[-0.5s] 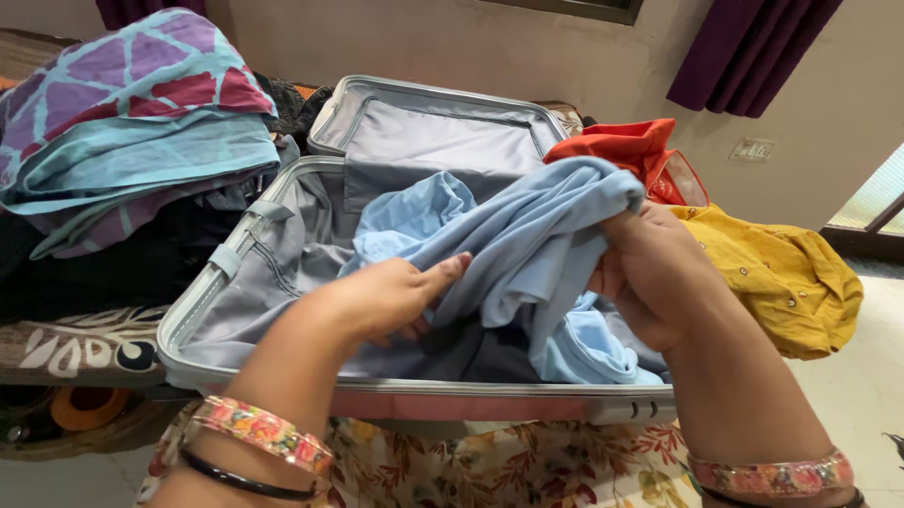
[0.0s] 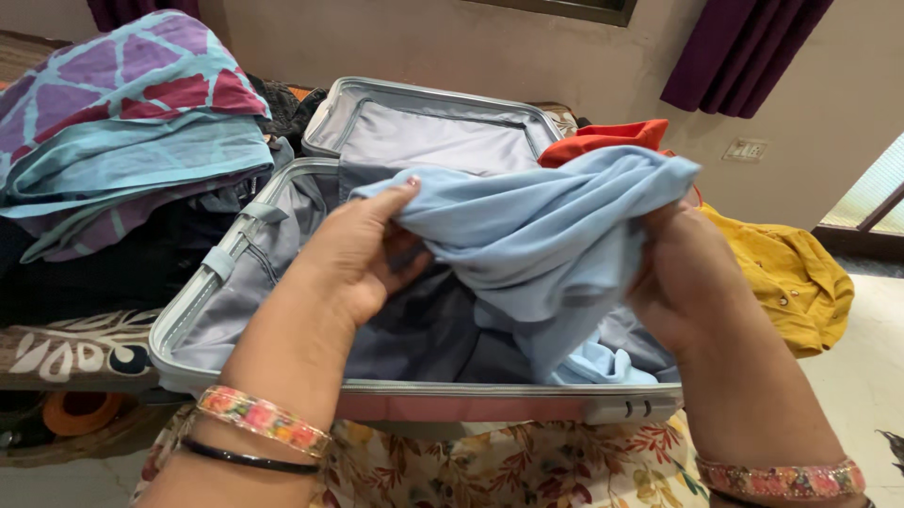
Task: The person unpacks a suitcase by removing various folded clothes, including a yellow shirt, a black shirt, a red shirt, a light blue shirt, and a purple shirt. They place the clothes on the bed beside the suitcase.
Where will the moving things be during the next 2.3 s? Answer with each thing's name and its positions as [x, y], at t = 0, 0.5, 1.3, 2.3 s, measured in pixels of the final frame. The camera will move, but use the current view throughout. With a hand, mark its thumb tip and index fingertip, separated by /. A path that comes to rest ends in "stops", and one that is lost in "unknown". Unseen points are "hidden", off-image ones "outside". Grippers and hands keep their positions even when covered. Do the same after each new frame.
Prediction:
light blue shirt: [537, 240] [539, 231] [574, 228] [445, 89]
left hand: [406, 178]/[411, 191] [500, 267]/[473, 278] [482, 247]/[436, 183] [356, 30]/[478, 25]
right hand: [640, 172]/[605, 168] [637, 154]/[603, 155] [694, 142]/[619, 135] [463, 272]/[494, 240]

